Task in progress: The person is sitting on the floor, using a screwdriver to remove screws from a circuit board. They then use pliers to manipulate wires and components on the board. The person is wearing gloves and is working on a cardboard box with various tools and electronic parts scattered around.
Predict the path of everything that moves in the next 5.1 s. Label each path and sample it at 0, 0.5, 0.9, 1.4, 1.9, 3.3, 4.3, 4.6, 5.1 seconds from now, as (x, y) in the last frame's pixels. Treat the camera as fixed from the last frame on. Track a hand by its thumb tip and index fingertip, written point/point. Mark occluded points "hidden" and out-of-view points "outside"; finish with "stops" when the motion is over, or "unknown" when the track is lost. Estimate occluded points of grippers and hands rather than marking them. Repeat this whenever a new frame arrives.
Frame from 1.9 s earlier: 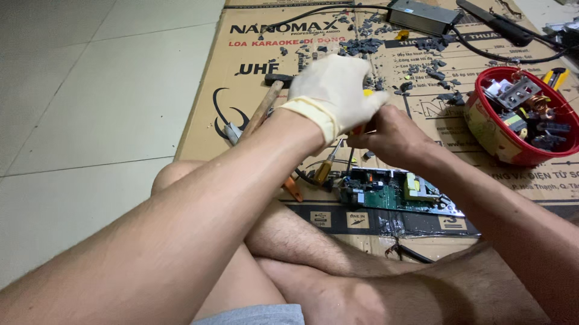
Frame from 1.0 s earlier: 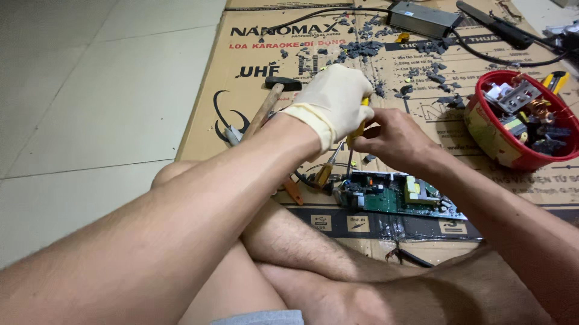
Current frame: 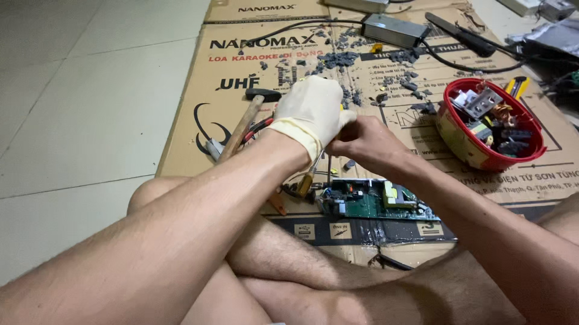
yellow and red screwdriver: (334, 137) (330, 136) (328, 138) (332, 140) (334, 135) (322, 143) (318, 142) (316, 147) (288, 119)
left hand: (348, 113)/(333, 108) (332, 123)/(340, 119) (349, 116)/(321, 106) (342, 117)/(336, 107) (341, 119)/(337, 108) (337, 121)/(311, 113) (333, 131)/(312, 129) (325, 130)/(317, 121) (291, 100)/(273, 103)
right hand: (321, 151)/(322, 141) (321, 153)/(320, 133) (308, 154)/(319, 130) (331, 151)/(328, 135) (320, 150)/(323, 130) (302, 160)/(313, 149) (319, 157)/(316, 143) (316, 166)/(314, 151) (335, 162)/(336, 163)

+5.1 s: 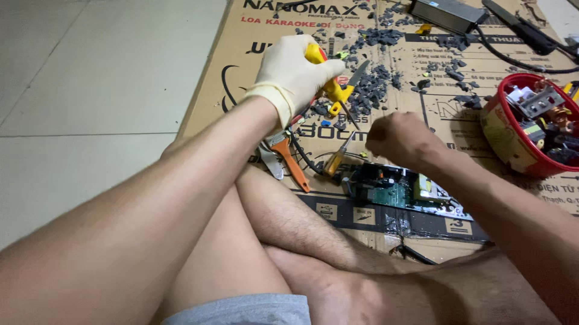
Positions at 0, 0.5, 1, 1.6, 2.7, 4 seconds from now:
yellow and red screwdriver: (333, 88) (315, 103) (320, 103) (345, 114) (375, 116) hidden
left hand: (341, 65)/(320, 67) (323, 86)/(308, 83) (327, 82)/(313, 82) (356, 85)/(343, 88) (391, 110)/(379, 102) (356, 139)/(354, 135)
right hand: (370, 143)/(369, 144) (350, 160)/(360, 160) (360, 155)/(367, 153) (377, 166)/(375, 165) (379, 163)/(376, 164) (382, 171)/(378, 169)

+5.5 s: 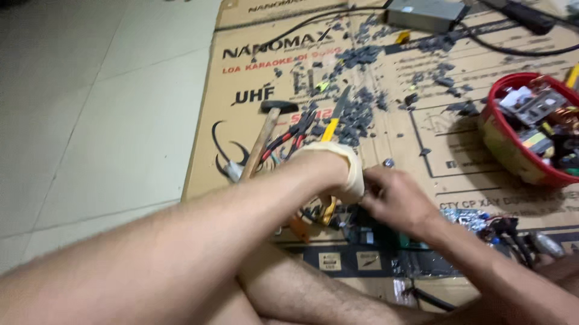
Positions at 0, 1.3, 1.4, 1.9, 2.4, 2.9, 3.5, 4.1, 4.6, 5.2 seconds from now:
yellow and red screwdriver: hidden (348, 176) (343, 179) (351, 176) (354, 173) (360, 171) (360, 174) stops
left hand: (350, 194)/(334, 185) (358, 154)/(346, 149) (357, 153)/(334, 142) (370, 150)/(345, 141) (369, 151)/(352, 145) (370, 163)/(354, 146) (367, 166)/(358, 139) (371, 146)/(354, 139) (368, 147)/(359, 146) (366, 160)/(358, 154)
right hand: (360, 200)/(362, 196) (346, 202)/(343, 203) (347, 204)/(341, 202) (351, 203)/(347, 202) (351, 202)/(345, 194) (357, 200)/(350, 192) (353, 200)/(348, 187) (354, 199)/(345, 187) (352, 197)/(349, 178) (357, 202)/(345, 184)

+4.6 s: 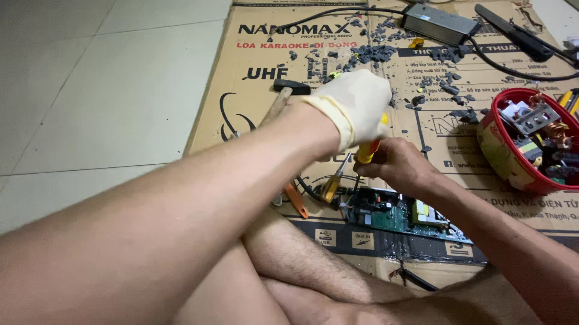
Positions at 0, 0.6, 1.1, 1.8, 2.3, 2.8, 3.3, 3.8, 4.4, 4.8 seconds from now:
yellow and red screwdriver: (368, 149) (368, 151) (364, 150) (365, 154) (364, 151) (362, 154) (358, 159) (355, 156) (359, 153) (354, 157)
left hand: (385, 122)/(376, 121) (383, 132)/(375, 127) (363, 140)/(375, 130) (386, 135)/(376, 126) (380, 131)/(369, 115) (373, 149)/(365, 134) (374, 146)/(371, 134) (382, 124)/(354, 125) (359, 143)/(368, 132) (381, 122)/(370, 112)
right hand: (357, 173)/(355, 157) (362, 177)/(352, 161) (353, 174)/(349, 167) (355, 178)/(351, 161) (355, 179)/(349, 160) (351, 180)/(347, 167) (350, 177)/(354, 164) (350, 176)/(347, 164) (355, 176)/(346, 161) (349, 176)/(348, 166)

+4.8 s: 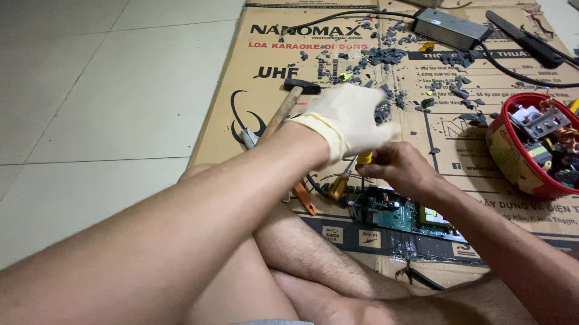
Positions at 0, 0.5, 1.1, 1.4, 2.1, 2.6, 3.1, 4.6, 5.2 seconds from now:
yellow and red screwdriver: (365, 155) (371, 151) (366, 149) (340, 125) (287, 152) (303, 143) (339, 149) (362, 146) (372, 146)
left hand: (394, 120)/(383, 110) (390, 146)/(398, 115) (373, 146)/(372, 130) (346, 118)/(341, 110) (280, 139)/(272, 145) (307, 129)/(291, 132) (348, 139)/(330, 133) (378, 132)/(360, 132) (387, 124)/(369, 119)
right hand: (359, 174)/(358, 165) (359, 177)/(362, 170) (361, 174)/(360, 164) (366, 180)/(368, 179) (358, 183)/(366, 182) (375, 165)/(384, 164) (394, 190)/(396, 189) (359, 182)/(367, 172) (363, 173)/(363, 168)

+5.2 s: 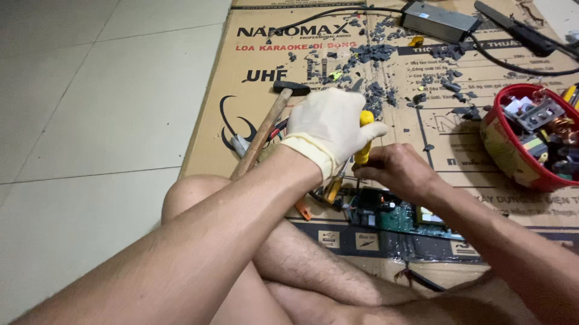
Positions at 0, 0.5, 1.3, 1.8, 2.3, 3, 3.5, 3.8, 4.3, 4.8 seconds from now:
left hand: (376, 127)/(358, 122) (370, 120)/(346, 118) (365, 137)/(368, 126) (366, 127)/(366, 117) (368, 131)/(377, 121) (361, 132)/(360, 131) (369, 130)/(372, 115) (377, 114)/(349, 111) (384, 123)/(351, 113) (373, 133)/(361, 148)

